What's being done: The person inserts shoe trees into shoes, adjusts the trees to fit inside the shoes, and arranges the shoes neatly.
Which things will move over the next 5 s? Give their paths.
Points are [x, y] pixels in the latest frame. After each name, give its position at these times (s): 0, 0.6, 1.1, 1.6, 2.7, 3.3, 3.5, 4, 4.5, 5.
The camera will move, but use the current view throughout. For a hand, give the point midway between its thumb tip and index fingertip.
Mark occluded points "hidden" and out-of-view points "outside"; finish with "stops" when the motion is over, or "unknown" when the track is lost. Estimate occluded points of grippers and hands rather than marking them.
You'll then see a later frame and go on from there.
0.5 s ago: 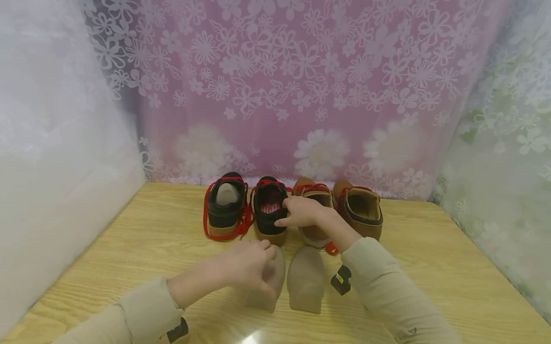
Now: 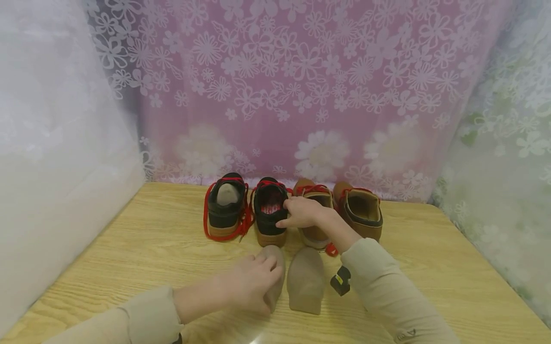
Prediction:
beige shoe tree: [269, 276] [270, 276] [269, 274] [267, 274] [259, 242] [254, 213] [255, 210] [261, 207] [268, 208] [272, 207]
left hand: [279, 292] [277, 293] [278, 293] [266, 288] [259, 251] [255, 220] [256, 215] [263, 214] [270, 213] [277, 212]

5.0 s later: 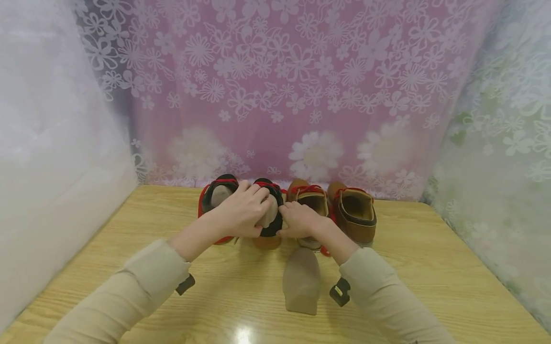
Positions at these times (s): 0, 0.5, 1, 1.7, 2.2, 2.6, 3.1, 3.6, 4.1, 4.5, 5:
beige shoe tree: [267, 208] [269, 207] [272, 205] [273, 204] stops
left hand: [272, 213] [274, 210] [275, 206] [277, 204] [280, 202] stops

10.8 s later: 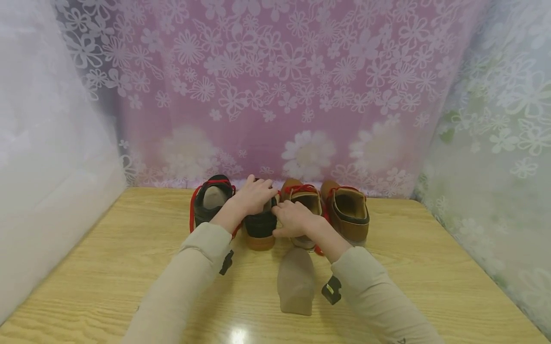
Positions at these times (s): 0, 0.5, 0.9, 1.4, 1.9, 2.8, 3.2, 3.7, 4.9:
left hand: [277, 199] [277, 200] [277, 201] [271, 202] [268, 202] [305, 220] [306, 225] [304, 227] [301, 223]
right hand: [279, 224] [280, 224] [280, 224] [280, 222] [286, 232] [317, 243] [311, 260] [300, 287] [298, 296]

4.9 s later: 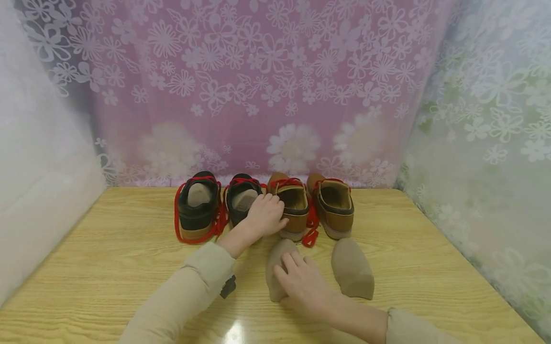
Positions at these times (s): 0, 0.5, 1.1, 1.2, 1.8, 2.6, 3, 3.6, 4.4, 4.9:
beige shoe tree: [283, 270] [284, 269] [284, 268] [284, 267] [286, 264] [287, 264] [289, 266] [301, 255] [322, 213] [315, 205]
right hand: [287, 288] [284, 283] [284, 272] [289, 270] [295, 263] [293, 268] [297, 269] [315, 261] [339, 217] [329, 205]

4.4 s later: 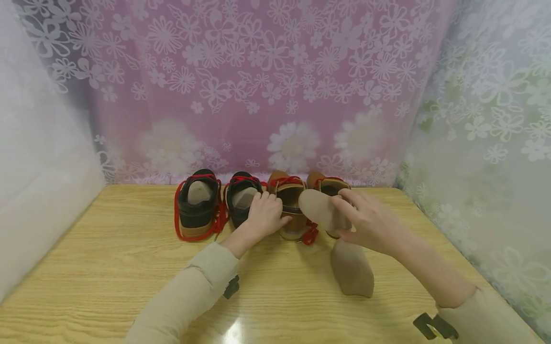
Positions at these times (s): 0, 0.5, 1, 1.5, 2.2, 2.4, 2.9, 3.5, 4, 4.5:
beige shoe tree: [323, 211] [316, 203] [306, 200] [300, 198] [295, 196] [294, 196] [292, 196] stops
right hand: [339, 216] [330, 204] [320, 198] [312, 197] [308, 195] [307, 194] [303, 195] [301, 196] stops

